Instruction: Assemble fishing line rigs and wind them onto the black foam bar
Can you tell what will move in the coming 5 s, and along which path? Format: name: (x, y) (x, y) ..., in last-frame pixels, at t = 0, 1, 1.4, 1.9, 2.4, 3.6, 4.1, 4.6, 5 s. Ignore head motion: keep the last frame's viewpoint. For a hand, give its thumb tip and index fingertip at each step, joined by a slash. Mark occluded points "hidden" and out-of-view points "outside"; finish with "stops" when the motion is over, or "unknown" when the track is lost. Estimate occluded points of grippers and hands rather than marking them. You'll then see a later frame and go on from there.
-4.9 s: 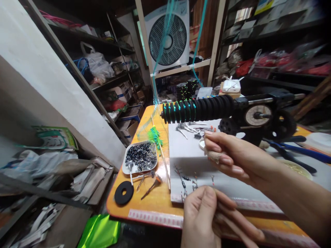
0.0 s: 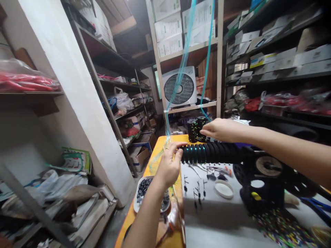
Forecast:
bunch of fishing line rigs: (198, 187) (193, 165) (192, 165) (189, 165) (192, 161) (194, 159) (193, 159) (192, 162) (191, 162)
small colored pin: hidden hidden hidden hidden hidden hidden (225, 151) (213, 147) (206, 144)
left hand: (180, 150)/(186, 145) (188, 139)/(191, 146) (189, 141)/(193, 147) (188, 140)/(192, 146) (194, 136)/(207, 148) (201, 153)/(205, 143) (200, 149)/(204, 143) stops
right hand: (199, 138)/(200, 135) (193, 145)/(194, 142) (198, 142)/(205, 145) (212, 144)/(207, 143) (206, 150)/(213, 150) unknown

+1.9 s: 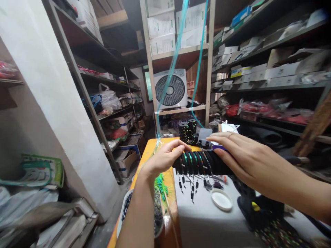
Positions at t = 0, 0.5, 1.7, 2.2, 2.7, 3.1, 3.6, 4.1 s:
black ribbed foam bar: (204, 163) (210, 162) (211, 162) (210, 162) (208, 162) (209, 163) (208, 163) (212, 162)
bunch of fishing line rigs: (188, 176) (193, 174) (194, 170) (193, 170) (191, 173) (191, 174) (192, 173) (192, 169)
small colored pin: hidden hidden hidden (231, 161) (217, 156) (207, 152) (205, 155) (207, 156)
left hand: (186, 146)/(190, 153) (196, 142)/(209, 156) (204, 164)/(205, 149) (202, 158)/(203, 149) (202, 159)/(204, 150) (202, 159)/(204, 151) (201, 159)/(204, 153) (203, 158)/(202, 150)
right hand: (216, 152)/(206, 150) (204, 157)/(210, 156) unknown

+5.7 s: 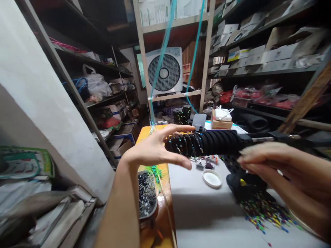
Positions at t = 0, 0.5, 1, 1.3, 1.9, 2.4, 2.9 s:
black ribbed foam bar: (203, 143) (198, 145) (201, 144) (200, 145) (198, 145) stops
small colored pin: hidden (204, 129) (197, 127) (201, 140) (200, 144) stops
left hand: (193, 167)/(195, 131) (181, 167)/(190, 131) (192, 168)/(194, 130) (194, 167)/(197, 135) (189, 169)/(196, 133) (186, 162)/(196, 135) (189, 164)/(195, 134)

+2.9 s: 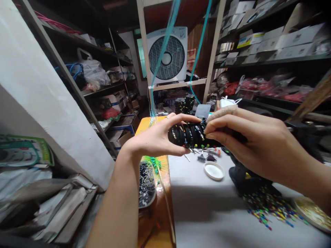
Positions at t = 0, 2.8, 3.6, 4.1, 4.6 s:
left hand: (191, 155)/(200, 122) (195, 152)/(194, 126) stops

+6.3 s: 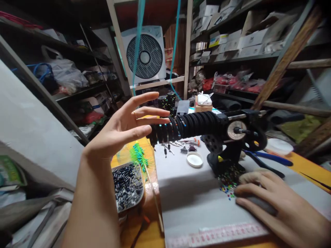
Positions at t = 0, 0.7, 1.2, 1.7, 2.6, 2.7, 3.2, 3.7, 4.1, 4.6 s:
black ribbed foam bar: (185, 127) (184, 128) (183, 128) (178, 129) (173, 131) stops
bunch of fishing line rigs: (168, 136) (166, 136) (164, 135) (162, 135) (158, 134) stops
small colored pin: hidden (234, 207) (219, 205) (198, 178) (153, 119) (153, 120) (153, 120) (153, 120) (154, 125) (154, 128)
left hand: (155, 132)/(163, 98) (158, 153)/(165, 119) (158, 153)/(160, 120) (157, 132)/(160, 124) (168, 148)/(159, 121) (168, 148)/(159, 120) (169, 150)/(160, 121) (169, 150)/(160, 121) (167, 151)/(158, 122) (167, 148)/(158, 124)
right hand: (243, 198)/(236, 196) (239, 207)/(232, 204) (234, 210)/(219, 214) unknown

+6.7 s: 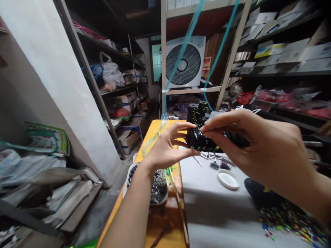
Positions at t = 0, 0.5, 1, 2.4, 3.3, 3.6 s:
black ribbed foam bar: (219, 141) (218, 141) (217, 141) (232, 141) stops
bunch of fishing line rigs: (199, 140) (197, 141) (197, 142) (209, 139) stops
left hand: (202, 158)/(195, 130) (202, 157)/(195, 129) (202, 160)/(196, 128) (205, 158)/(195, 117) (205, 149)/(219, 132) (208, 151)/(220, 131)

